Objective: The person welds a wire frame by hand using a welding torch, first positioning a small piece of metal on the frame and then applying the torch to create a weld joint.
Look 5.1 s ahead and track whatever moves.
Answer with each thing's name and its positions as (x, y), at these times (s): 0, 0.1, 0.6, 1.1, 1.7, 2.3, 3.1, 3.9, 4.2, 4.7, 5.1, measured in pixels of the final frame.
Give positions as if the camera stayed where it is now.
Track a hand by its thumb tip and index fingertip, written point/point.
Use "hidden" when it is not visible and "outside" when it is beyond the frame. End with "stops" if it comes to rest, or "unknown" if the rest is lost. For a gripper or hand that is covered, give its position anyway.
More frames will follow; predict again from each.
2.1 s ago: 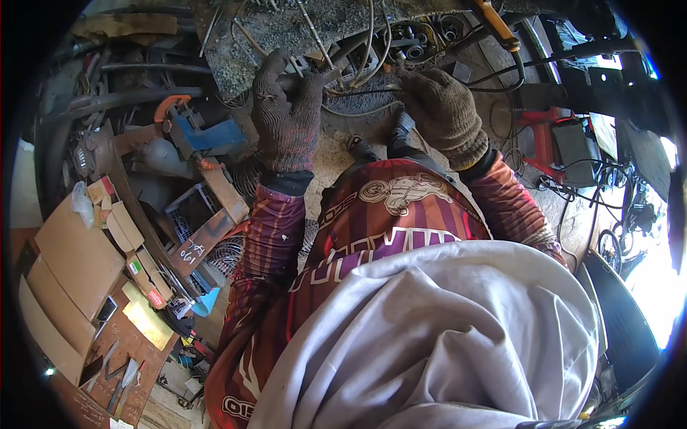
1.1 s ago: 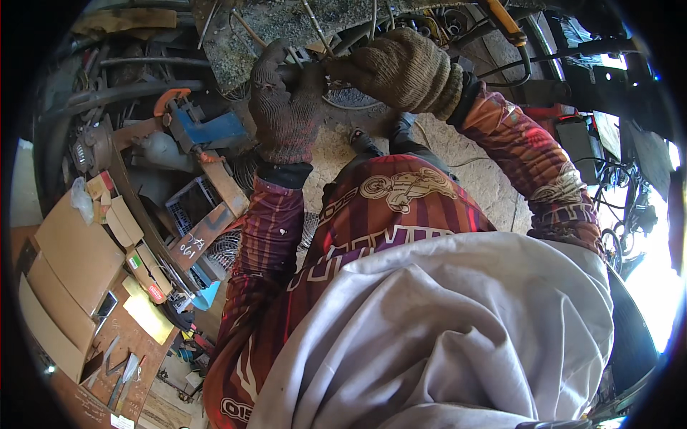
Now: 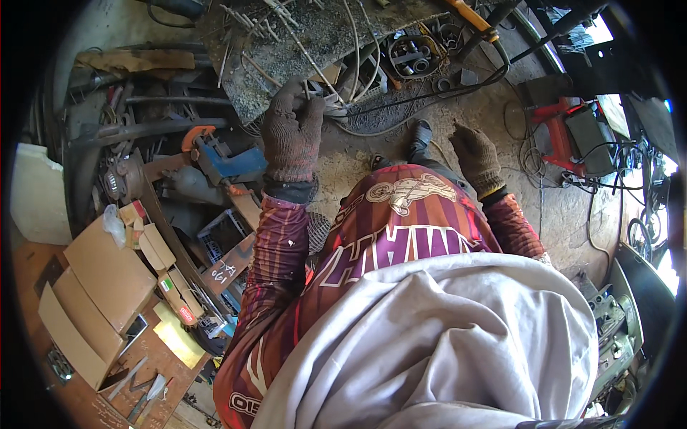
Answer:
small shiny metal piece: (332, 101) (333, 99) (321, 89) (310, 74) (300, 60) (287, 42) (280, 25) (350, 112) (306, 94) (255, 77) (228, 70)
small white chalk piece: hidden hidden hidden hidden hidden hidden hidden (407, 97) (362, 128) (315, 120) (215, 59)
left hand: (317, 101)/(301, 83) (318, 99)/(301, 81) (304, 88)/(283, 71) (294, 72)/(272, 57) (281, 57)/(261, 46) (269, 40)/(250, 33) (262, 21)/(248, 19) (327, 103)/(315, 76) (357, 137)/(352, 105) (303, 128)/(303, 112) (215, 62)/(210, 57)
right hand: (454, 141)/(456, 129) (455, 141)/(457, 129) (452, 132)/(454, 122) (448, 126)/(449, 113) (447, 119)/(450, 106) (448, 114)/(450, 103) (449, 105)/(451, 92) (419, 98)/(407, 82) (371, 126)/(361, 115) (393, 126)/(387, 101) (452, 150)/(457, 133)

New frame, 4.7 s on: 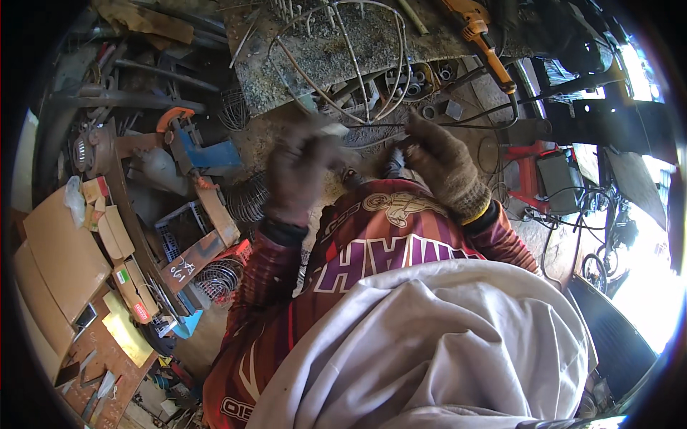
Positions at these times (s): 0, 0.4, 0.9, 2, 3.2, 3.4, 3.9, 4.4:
small shiny metal piece: (274, 68) (241, 53) (266, 43) hidden hidden hidden hidden hidden
small white chalk piece: (335, 130) (230, 38) hidden (261, 32) stops
long orange angle grinder with red disc: (470, 16) (470, 16) (470, 16) (470, 16) (470, 16) outside outside (456, 5)
left hand: (326, 136)/(326, 119) (231, 41)/(225, 34) (266, 25)/(253, 19) (326, 202)/(321, 201) (324, 215)/(321, 212) (334, 211)/(332, 209) (337, 203)/(334, 200) (337, 209)/(334, 206)
right hand: (409, 151)/(405, 126) (436, 177)/(442, 162) (451, 209)/(455, 208) (441, 175)/(443, 176) (468, 11)/outside (448, 14)/outside (443, 23)/outside outside

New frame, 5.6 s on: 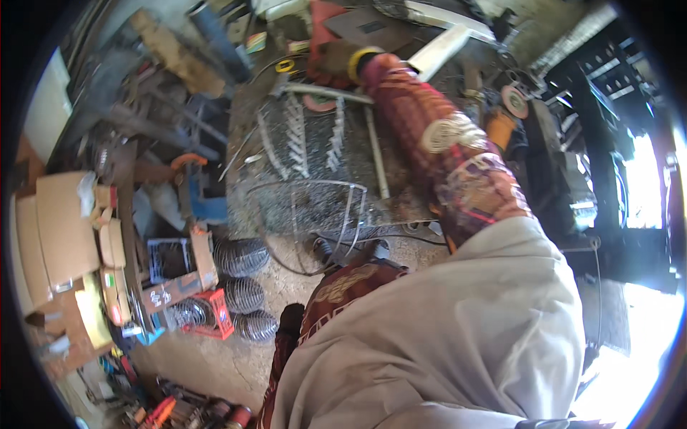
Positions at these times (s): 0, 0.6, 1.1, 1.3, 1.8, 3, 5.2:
red welding glove: (325, 38) (331, 32) (339, 18) (335, 21) (333, 28) (333, 58) (333, 58)
dark flat welding face shield: (370, 29) (370, 29) (367, 19) (368, 22) (362, 24) (362, 27) (332, 43)
left hand: (304, 309)/(301, 307) (304, 315)/(300, 314) (312, 318)/(308, 318) (316, 318)/(312, 318) (312, 317)/(308, 316) (312, 322)/(311, 323) (271, 303)/(270, 300)
right hand: (318, 68)/(321, 61) (302, 72)/(307, 63) (337, 45)/(349, 37) (368, 39)/(385, 35) (342, 54)/(353, 53) (340, 46)/(343, 38) (459, 26)/(441, 26)

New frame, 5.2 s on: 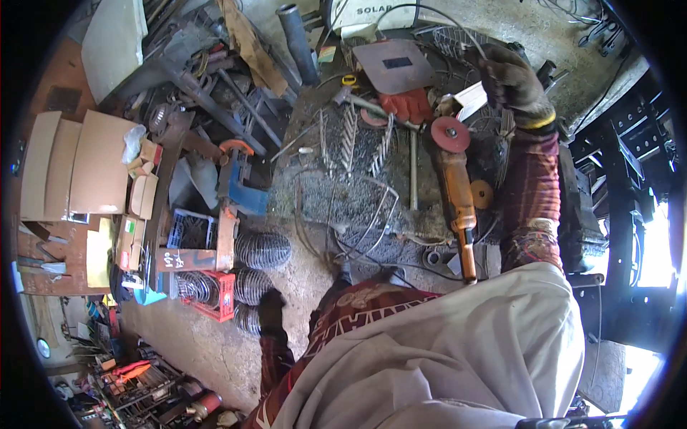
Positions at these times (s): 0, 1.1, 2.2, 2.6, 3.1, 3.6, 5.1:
curved metal rod: (432, 10) (351, 169) (347, 177) (350, 176) (348, 177) (346, 177) (352, 169)
left hand: (281, 293)/(280, 291) (293, 188)/(295, 176) (298, 192)/(294, 183) (284, 189)/(289, 176) (286, 191)/(287, 176) (288, 189)/(290, 176) (300, 183)/(298, 173)
right hand: (493, 66)/(480, 65) (415, 208)/(418, 198) (399, 206)/(405, 197) (406, 206)/(411, 195) (421, 205)/(428, 195) (402, 205)/(410, 194) (403, 204)/(410, 191)

